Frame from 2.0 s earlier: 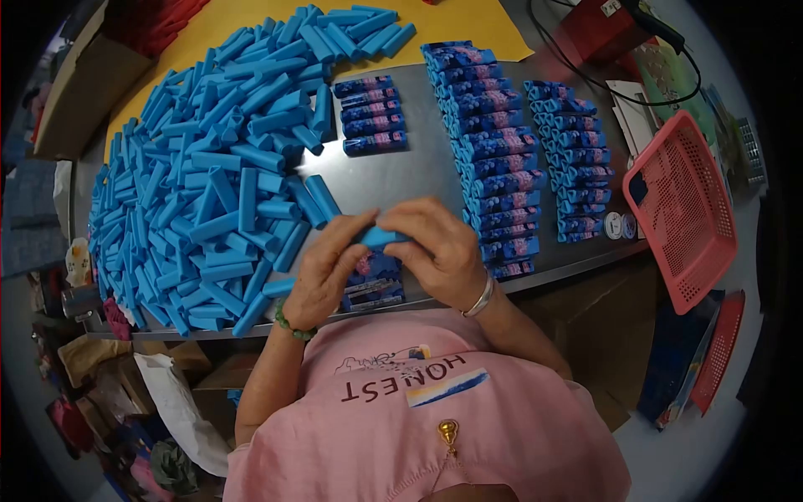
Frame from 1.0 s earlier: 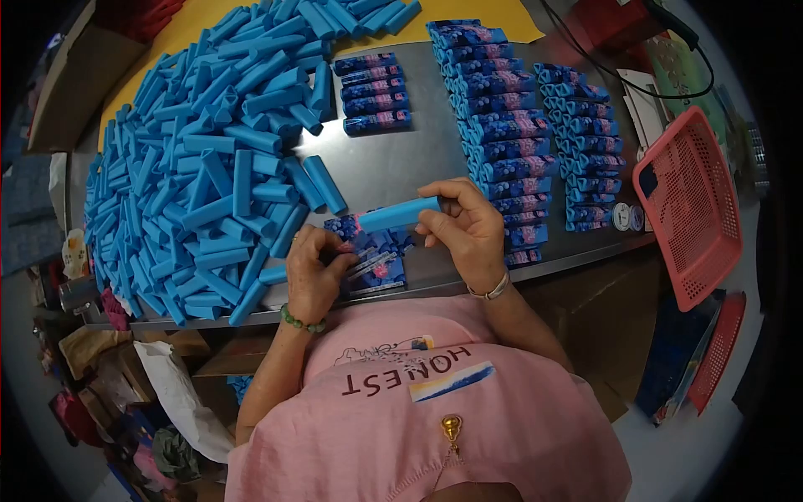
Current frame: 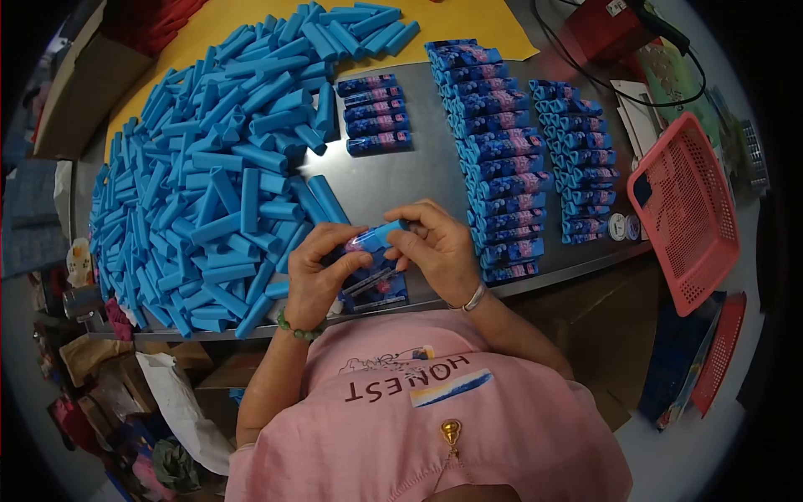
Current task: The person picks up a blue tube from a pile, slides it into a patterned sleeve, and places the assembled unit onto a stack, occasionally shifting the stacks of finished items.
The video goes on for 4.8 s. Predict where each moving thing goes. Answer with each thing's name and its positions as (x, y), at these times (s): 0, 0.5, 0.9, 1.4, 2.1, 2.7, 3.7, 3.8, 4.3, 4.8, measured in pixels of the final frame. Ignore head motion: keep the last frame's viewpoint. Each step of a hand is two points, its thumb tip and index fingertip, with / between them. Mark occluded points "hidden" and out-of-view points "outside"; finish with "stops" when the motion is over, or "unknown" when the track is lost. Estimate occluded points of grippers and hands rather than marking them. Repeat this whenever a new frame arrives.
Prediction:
blue plastic tube: (376, 238) (369, 239) (368, 107) hidden hidden hidden hidden hidden hidden hidden
blue and pink patterned sleeve: (359, 243) (369, 239) (369, 108) (376, 81) (370, 85) stops
blue plastic tube: hidden hidden hidden hidden (296, 157) (370, 239) (402, 231) (401, 233) (375, 231) (367, 184)
blue and pink patterned sleeve: hidden hidden hidden hidden hidden hidden (351, 250) (353, 254) (360, 236) (368, 184)
left hand: (368, 260)/(364, 236) (378, 254)/(374, 226) (369, 117)/(368, 99) (364, 86)/(364, 67) (281, 171)/(276, 158) (338, 242)/(352, 234) (348, 266)/(345, 263) (351, 268)/(349, 262) (365, 254)/(364, 227) (363, 200)/(360, 179)
right hand: (397, 229)/(391, 213) (393, 226)/(381, 220) (409, 222)/(394, 221) (407, 222)/(394, 221) (409, 218)/(396, 208) (387, 245)/(380, 219) (429, 216)/(425, 203) (426, 215)/(421, 204) (400, 219)/(387, 210) (412, 205)/(399, 198)

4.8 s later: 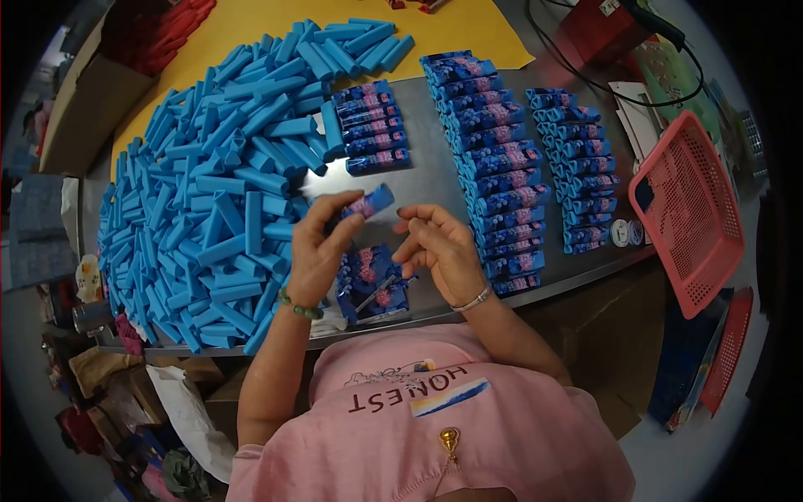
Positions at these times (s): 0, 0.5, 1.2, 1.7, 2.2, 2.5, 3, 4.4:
blue plastic tube: (365, 206) (370, 89) hidden hidden hidden hidden hidden hidden
blue and pink patterned sleeve: (365, 206) (372, 89) (363, 93) stops
blue plastic tube: (333, 127) (333, 127) (333, 127) (333, 127) (364, 254) (366, 267) (392, 255) (408, 242)
blue and pink patterned sleeve: hidden hidden hidden hidden hidden hidden (366, 276) (352, 256)
left hand: (362, 221)/(358, 201) (367, 97)/(364, 84) (328, 139)/(318, 126) (316, 165)/(291, 134) (346, 271)/(345, 243) (356, 277)/(363, 256) (357, 289)/(351, 266) (342, 273)/(348, 270)
right hand: (410, 225)/(397, 218) (410, 235)/(399, 231) (408, 246)/(399, 239) (411, 249)/(398, 242) (392, 252)/(388, 220) (383, 277)/(373, 237) (412, 250)/(411, 229) (444, 221)/(434, 209)

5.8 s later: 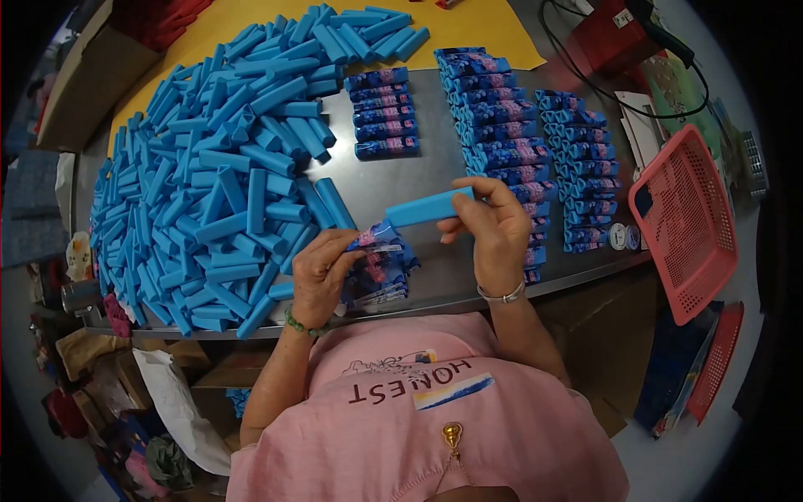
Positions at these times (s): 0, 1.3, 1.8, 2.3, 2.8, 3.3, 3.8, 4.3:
blue plastic tube: (429, 208) (398, 223) (392, 231) (381, 129) (380, 92) hidden hidden hidden
blue and pink patterned sleeve: (371, 237) (378, 230) (391, 231) (382, 129) (384, 91) stops
blue plastic tube: hidden hidden hidden hidden hidden hidden (388, 215) (383, 235)
left hand: (358, 253)/(360, 239) (377, 245)/(380, 227) (387, 247)/(386, 221) (365, 145)/(369, 127) (372, 99)/(371, 86) (263, 102)/(267, 88) (382, 234)/(381, 196) (378, 255)/(379, 222)
right hand: (459, 196)/(455, 183) (430, 204)/(414, 195) (418, 213)/(407, 210) (431, 207)/(413, 204) (423, 216)/(409, 217) (415, 226)/(400, 227) (423, 208)/(402, 198) (404, 248)/(403, 212)

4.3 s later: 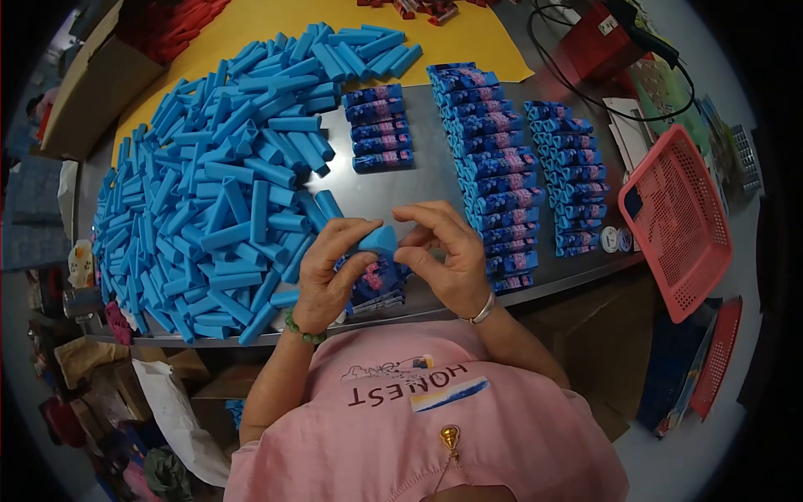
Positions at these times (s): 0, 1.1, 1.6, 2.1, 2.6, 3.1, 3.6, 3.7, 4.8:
blue plastic tube: (379, 240) (381, 267) (378, 243) (390, 243) (407, 237) (388, 247) (379, 251) (380, 249) hidden
blue and pink patterned sleeve: hidden hidden hidden (368, 281) (352, 257) (374, 253) (377, 253) (378, 251) (378, 123)
left hand: (375, 259)/(375, 229) (369, 272)/(373, 241) (370, 272)/(371, 232) (359, 293)/(353, 281) (345, 272)/(343, 270) (369, 269)/(371, 250) (372, 268)/(372, 240) (374, 265)/(375, 237) (360, 129)/(347, 92)
right hand: (399, 251)/(398, 218) (412, 260)/(395, 250) (402, 253)/(394, 231) (419, 242)/(419, 224) (442, 223)/(436, 208) (406, 241)/(405, 224) (404, 239)/(392, 230) stops

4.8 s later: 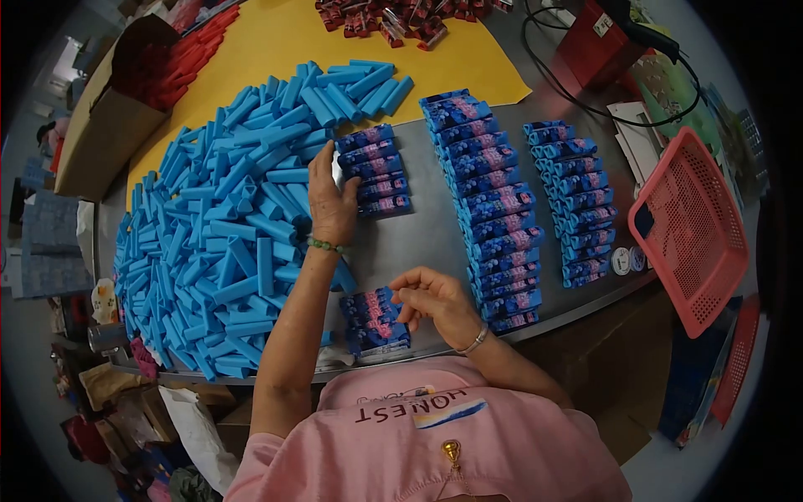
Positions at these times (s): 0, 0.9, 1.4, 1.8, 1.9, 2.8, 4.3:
blue plastic tube: hidden (303, 214) (367, 321) (391, 298) (396, 294) (407, 294) (374, 292)
blue and pink patterned sleeve: hidden hidden hidden hidden (377, 320) (360, 306) (372, 293)
left hand: (353, 178)/(335, 143) (315, 242)/(305, 214) (367, 337)/(370, 312) (369, 327)/(356, 302) (365, 330)/(351, 307) (349, 320)/(349, 320) (367, 310)/(362, 285)
right hand: (400, 292)/(391, 288) (400, 295)/(390, 288) (388, 324)/(378, 309) (412, 296)/(406, 282) (419, 290)/(414, 277) (437, 280)/(429, 270) (411, 279)/(396, 276)

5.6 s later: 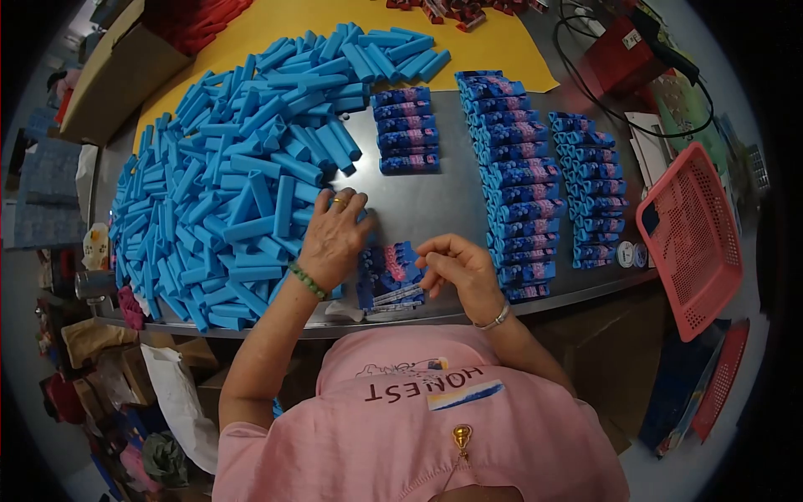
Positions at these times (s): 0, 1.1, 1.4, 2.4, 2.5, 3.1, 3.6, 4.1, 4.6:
blue plastic tube: (360, 220) (412, 244) (406, 244) (445, 237) (446, 236) (412, 243) (403, 251) (412, 146) hidden
blue and pink patterned sleeve: hidden hidden hidden (383, 253) (385, 256) (394, 250) (404, 250) (417, 146) (411, 149)
left hand: (355, 232)/(371, 217) (391, 256)/(399, 232) (381, 260)/(383, 235) (369, 268)/(368, 269) (372, 267)/(369, 270) (392, 270)/(394, 247) (402, 269)/(403, 239) (407, 159)/(410, 139) (301, 168)/(309, 144)
right hand: (427, 256)/(418, 251) (425, 254)/(419, 232) (422, 258)/(418, 232) (467, 229)/(464, 217) (470, 227)/(464, 214) (441, 232)/(426, 224) (432, 238)/(417, 231) (449, 234)/(437, 230) (444, 236)/(433, 232)

